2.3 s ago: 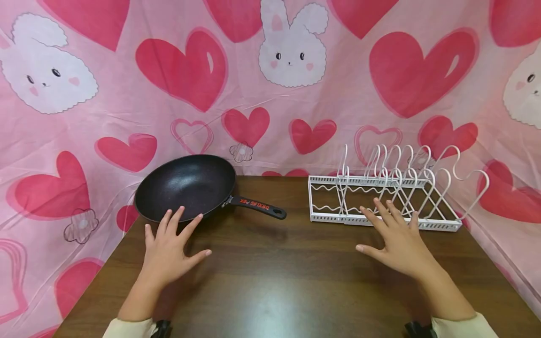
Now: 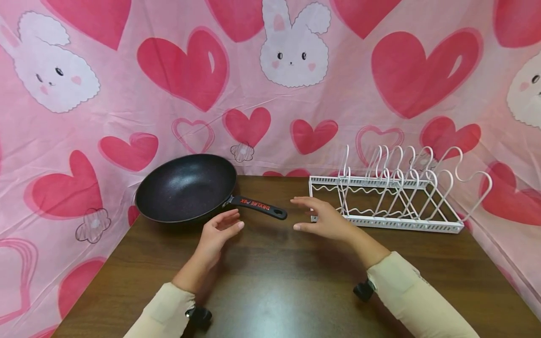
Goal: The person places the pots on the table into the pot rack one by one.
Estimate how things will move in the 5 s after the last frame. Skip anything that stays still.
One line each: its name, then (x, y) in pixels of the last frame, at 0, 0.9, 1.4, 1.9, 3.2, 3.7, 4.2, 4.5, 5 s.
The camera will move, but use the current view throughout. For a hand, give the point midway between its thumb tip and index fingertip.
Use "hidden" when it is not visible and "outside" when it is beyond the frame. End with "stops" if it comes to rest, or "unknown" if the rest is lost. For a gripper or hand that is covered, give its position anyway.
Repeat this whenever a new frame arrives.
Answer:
black wok with handle: (188, 189) (188, 189) (192, 186) (193, 186) (194, 158) (200, 151) (206, 148) (208, 146) (213, 142)
left hand: (238, 219) (246, 209) (242, 210) (243, 218) (255, 222) (252, 222) (257, 223) (258, 220) (263, 226)
right hand: (293, 216) (277, 210) (272, 227) (268, 241) (269, 253) (268, 260) (268, 264) (270, 257) (267, 262)

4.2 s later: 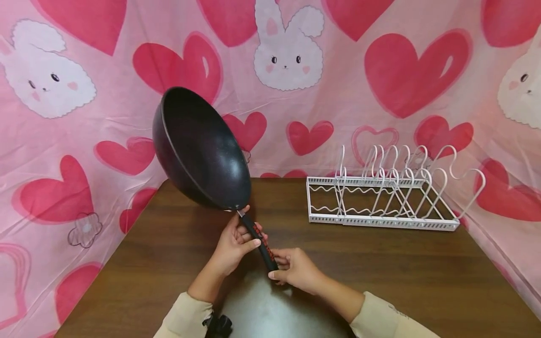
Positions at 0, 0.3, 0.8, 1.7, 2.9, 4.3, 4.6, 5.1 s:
black wok with handle: (202, 151) (205, 150) (209, 146) (240, 141) (311, 121) (390, 123) (390, 133) (381, 158)
left hand: (254, 225) (256, 222) (260, 227) (288, 235) (340, 230) (381, 226) (382, 230) (372, 237)
right hand: (266, 266) (268, 259) (265, 264) (287, 270) (328, 265) (371, 261) (370, 263) (362, 269)

